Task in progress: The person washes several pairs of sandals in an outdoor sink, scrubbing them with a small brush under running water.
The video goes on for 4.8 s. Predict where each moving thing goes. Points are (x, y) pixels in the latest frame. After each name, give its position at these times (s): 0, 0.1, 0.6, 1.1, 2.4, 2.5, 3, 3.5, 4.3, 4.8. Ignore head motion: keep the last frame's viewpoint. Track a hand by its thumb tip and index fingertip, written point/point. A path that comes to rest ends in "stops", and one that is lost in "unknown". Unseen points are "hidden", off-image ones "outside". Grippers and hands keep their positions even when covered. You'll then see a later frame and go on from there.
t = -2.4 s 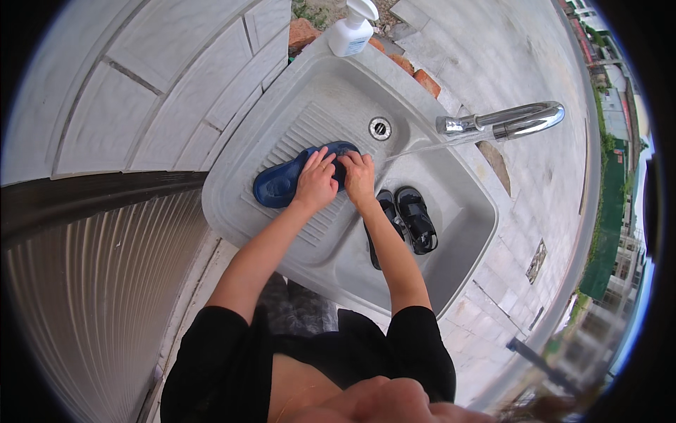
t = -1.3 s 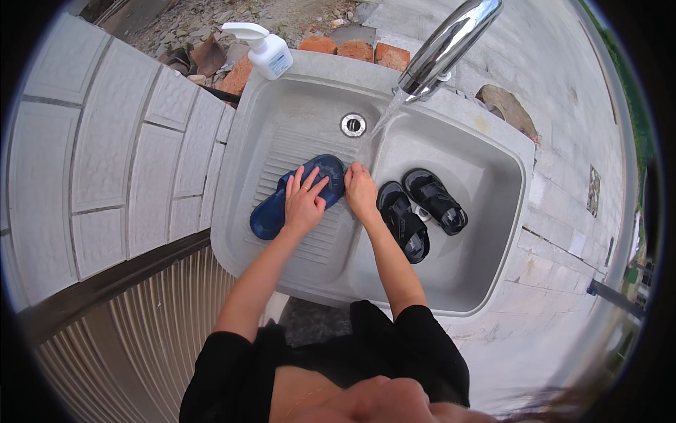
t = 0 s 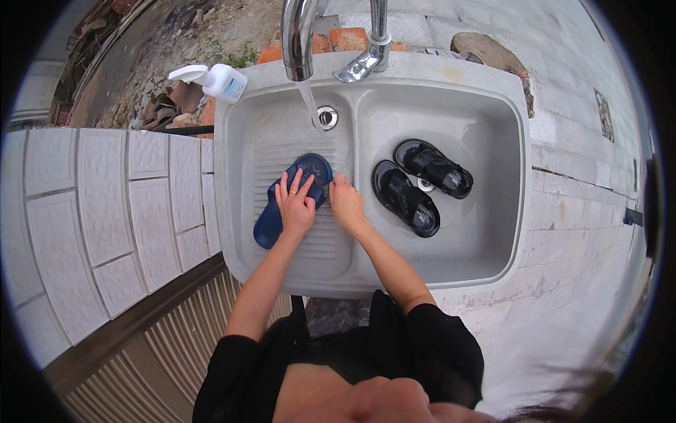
blue slide sandal: (290, 201) (296, 198) (292, 198) (290, 196) (299, 195) (312, 177) (336, 156) (310, 142) (318, 147) (319, 142)
steel wool scrubber: (330, 190) (334, 149) (354, 202) (360, 198) (331, 125) (338, 127) (345, 166) (327, 158) (307, 156) hidden
left hand: (306, 197)/(313, 177) (311, 195)/(319, 176) (307, 195)/(313, 177) (317, 220)/(321, 207) (276, 224)/(261, 189) (304, 212)/(278, 184) (337, 199)/(317, 180) (301, 136)/(289, 120) (285, 132)/(287, 120) (288, 130)/(284, 117)
right hand: (330, 184)/(336, 183) (333, 146)/(340, 144) (359, 192)/(363, 192) (366, 187)/(369, 186) (333, 112)/(333, 113) (337, 111)/(339, 111) (343, 172)/(349, 153) (330, 170)/(328, 147) (311, 164)/(307, 153) (312, 149)/(311, 149)

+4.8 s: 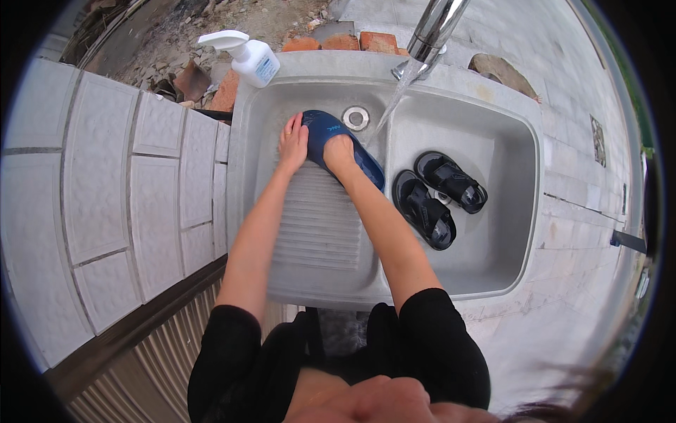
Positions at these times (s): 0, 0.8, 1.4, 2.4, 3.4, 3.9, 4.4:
blue slide sandal: (336, 145) (346, 156) (342, 159) (349, 167) (341, 171) (347, 171) (352, 170)
steel wool scrubber: hidden hidden hidden hidden (356, 174) (382, 183) hidden
left hand: (305, 129)/(300, 116) (314, 137)/(319, 124) (310, 142)/(318, 125) (315, 172)/(313, 157) (316, 176)/(312, 158) (320, 177)/(315, 158) (324, 177)/(319, 157)
right hand: (329, 152)/(327, 152) (343, 168)/(339, 164) (339, 168)/(338, 168) (351, 173)/(347, 170) (370, 183)/(365, 174) (378, 184)/(374, 175) (352, 174)/(349, 167)

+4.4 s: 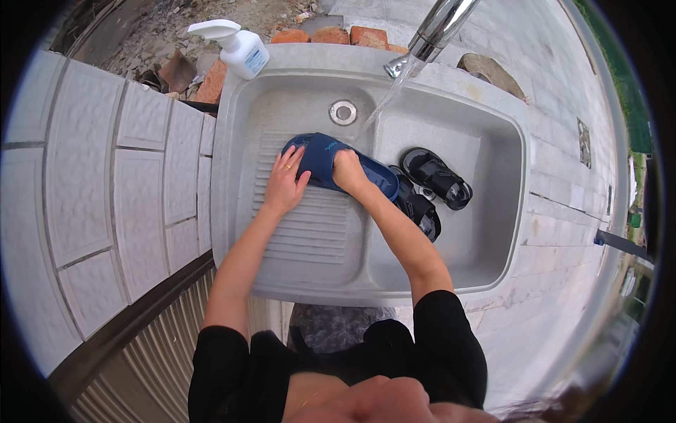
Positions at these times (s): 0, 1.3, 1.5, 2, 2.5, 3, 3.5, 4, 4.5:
blue slide sandal: (334, 164) (328, 161) (332, 161) (332, 162) (326, 158) (332, 166) (326, 171) (327, 179) (333, 180)
steel wool scrubber: hidden (341, 169) (344, 160) (344, 160) (343, 165) (343, 171) (343, 176) (351, 193) (400, 200)
left hand: (305, 171)/(300, 151) (308, 179)/(295, 152) (311, 179)/(297, 151) (312, 180)/(295, 152) (302, 168)/(277, 140) (287, 166)/(291, 144) (284, 171)/(293, 150) (282, 169)/(294, 150) (283, 165)/(291, 148)
right hand: (334, 169)/(331, 161) (344, 173)/(339, 161) (361, 129)/(353, 122) (364, 133)/(361, 126) (327, 163)/(307, 150) (312, 172)/(300, 166) (352, 176)/(342, 172) (357, 193)/(346, 191) (407, 208)/(398, 196)

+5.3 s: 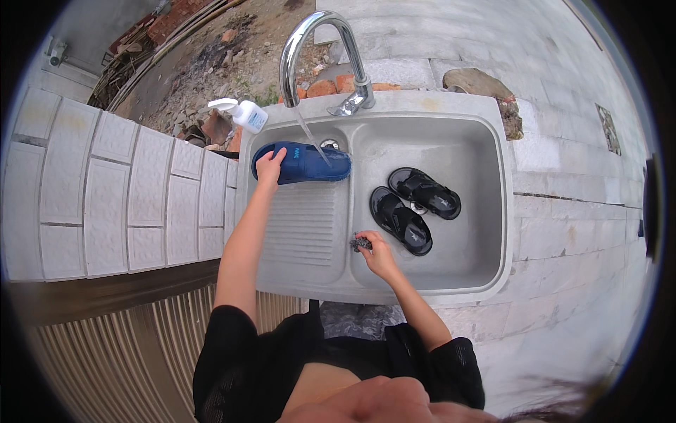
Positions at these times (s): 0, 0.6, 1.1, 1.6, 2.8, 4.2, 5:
blue slide sandal: (302, 163) (297, 165) (356, 175) (303, 159) (481, 114) stops
steel wool scrubber: (361, 243) (347, 239) (392, 229) (324, 230) (335, 238) (317, 241) (372, 182)
black strap sandal: (425, 192) (425, 192) (425, 192) (425, 192) (425, 192) (339, 174) (350, 191)
left hand: (284, 149)/(282, 153) (284, 153)/(286, 158) (333, 145)/(340, 154) (273, 146)/(284, 151) (336, 245)/(335, 229) (314, 211)/(307, 192) (330, 179)/(336, 183)
right hand: (360, 248)/(358, 237) (346, 242)/(344, 231) (397, 223)/(399, 222) (319, 237)/(324, 221) (476, 109)/(488, 105) (318, 229)/(319, 217) (367, 181)/(374, 176)

